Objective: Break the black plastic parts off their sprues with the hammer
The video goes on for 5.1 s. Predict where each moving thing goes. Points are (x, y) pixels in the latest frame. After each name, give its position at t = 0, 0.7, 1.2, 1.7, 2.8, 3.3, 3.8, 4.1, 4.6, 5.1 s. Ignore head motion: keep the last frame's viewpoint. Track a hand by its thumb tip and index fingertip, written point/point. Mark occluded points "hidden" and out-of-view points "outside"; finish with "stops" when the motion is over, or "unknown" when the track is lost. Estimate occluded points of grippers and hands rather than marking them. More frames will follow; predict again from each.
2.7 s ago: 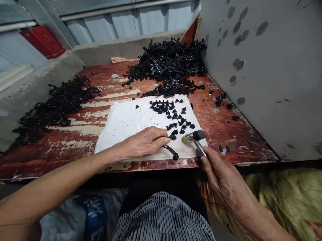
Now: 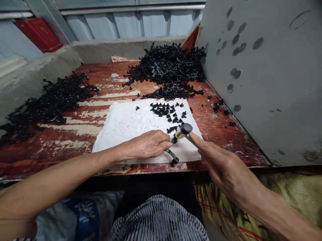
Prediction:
small hammer with yellow and black tips: (188, 136) (206, 133) (209, 132) (212, 132) (213, 143) (204, 141) (208, 143) stops
black branched plastic piece: hidden hidden hidden (160, 99) (175, 145) (162, 137) (164, 140) stops
left hand: (172, 145)/(161, 150) (128, 94)/(124, 98) (168, 88)/(167, 88) (165, 96)/(165, 92) (187, 145)/(178, 150) (166, 132)/(162, 141) (168, 137)/(162, 142) (166, 135)/(160, 141) (168, 136)/(163, 140) (169, 135)/(164, 140)
right hand: (206, 156)/(189, 131) (207, 142)/(202, 134) unknown

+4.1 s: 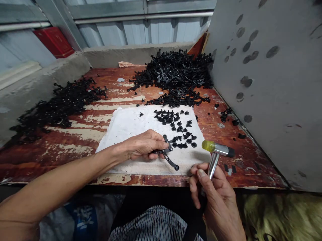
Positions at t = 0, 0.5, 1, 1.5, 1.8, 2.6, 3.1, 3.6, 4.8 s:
small hammer with yellow and black tips: (214, 159) (213, 160) (213, 159) (207, 155) (199, 154) (194, 139) (198, 136) hidden (200, 147)
right hand: (198, 168)/(196, 168) (198, 168)/(197, 167) (198, 168)/(196, 167) (201, 167)/(193, 160) (202, 172)/(198, 151) (210, 162)/(194, 134) (212, 159)/(200, 129) unknown

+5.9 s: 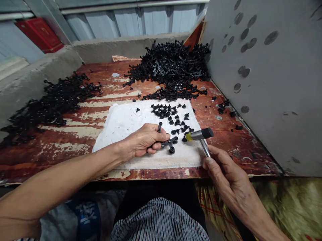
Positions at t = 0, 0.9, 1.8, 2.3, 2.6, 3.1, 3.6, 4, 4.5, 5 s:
small hammer with yellow and black tips: (204, 143) (204, 144) (207, 135) (194, 138) (188, 139) (205, 135) (187, 138) (202, 139) (205, 144) (203, 146)
left hand: (169, 137)/(166, 135) (169, 137)/(167, 135) (173, 137)/(167, 135) (173, 136)/(166, 136) (172, 137)/(166, 135) (170, 137)/(167, 132) (172, 137)/(166, 134) (174, 139)/(167, 135) (170, 135)/(165, 140) (174, 137)/(166, 143)
right hand: (208, 159)/(201, 148) (208, 159)/(201, 147) (213, 159)/(207, 129) (209, 160)/(196, 132) (207, 161)/(194, 133) (214, 160)/(209, 130) (208, 163)/(192, 135) (207, 159)/(198, 132) (209, 161)/(207, 138) (208, 162)/(203, 139)

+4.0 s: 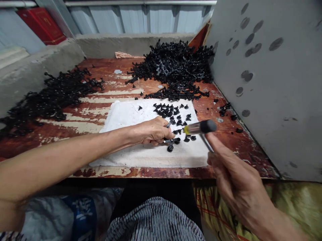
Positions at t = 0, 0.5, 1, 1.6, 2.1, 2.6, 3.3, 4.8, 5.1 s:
small hammer with yellow and black tips: (204, 139) (207, 145) (204, 146) (204, 146) (204, 136) (206, 121) (186, 128) (202, 142) (211, 146)
black branched plastic piece: (169, 141) (168, 143) (169, 144) (169, 144) (168, 143) (166, 143) (166, 144) (168, 149) (171, 149)
left hand: (175, 138)/(169, 134) (172, 134)/(167, 139) (176, 136)/(168, 142) (175, 136)/(169, 142) (172, 136)/(166, 141) (170, 136)/(165, 141) (170, 137)/(165, 141) (175, 144)/(173, 149) (177, 145)/(171, 152)
right hand: (209, 159)/(202, 132) (210, 161)/(209, 139) (208, 162)/(205, 140) (210, 162)/(206, 139) (209, 154)/(204, 130) (210, 141)/(205, 110) (202, 147)/(189, 123) (206, 156)/(199, 152) (209, 162)/(201, 155)

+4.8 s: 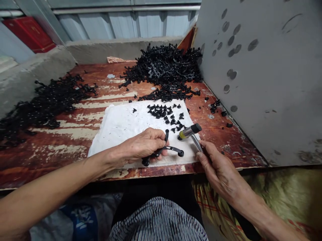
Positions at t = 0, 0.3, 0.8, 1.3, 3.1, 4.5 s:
small hammer with yellow and black tips: (195, 139) (203, 142) (202, 148) (202, 148) (187, 142) (195, 147)
black branched plastic piece: (163, 148) (166, 148) (169, 153) (169, 154) (168, 155) (170, 151)
left hand: (170, 143)/(167, 147) (172, 144)/(166, 150) (174, 152)/(165, 158) (175, 152)/(165, 158) (171, 153)/(163, 159) (174, 150)/(168, 154)
right hand: (198, 152)/(192, 149) (201, 157)/(194, 151) (203, 161)/(199, 158) (203, 161)/(198, 158) (206, 161)/(194, 135) (205, 162)/(193, 143)

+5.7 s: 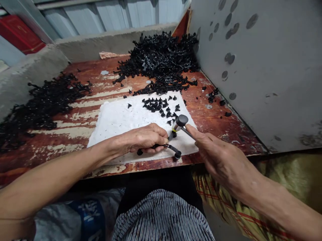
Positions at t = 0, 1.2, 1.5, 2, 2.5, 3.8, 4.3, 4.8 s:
small hammer with yellow and black tips: (185, 129) (181, 137) (184, 136) (184, 136) (184, 137) (179, 125) (176, 127) (196, 121)
black branched plastic piece: (163, 145) (159, 142) (157, 141) (158, 142) (158, 143) (156, 143) (159, 141) (165, 143)
left hand: (168, 144)/(161, 148) (165, 140)/(158, 144) (162, 138)/(158, 142) (162, 139)/(156, 145) (162, 140)/(156, 146) (162, 141)/(154, 146) (162, 140)/(156, 145) (161, 143)/(159, 151)
right hand: (205, 146)/(186, 123) (196, 151)/(181, 133) (195, 151)/(183, 132) (195, 151)/(184, 132) (194, 151)/(182, 131) (197, 141)/(178, 117) (198, 144)/(180, 118) (196, 135)/(188, 132)

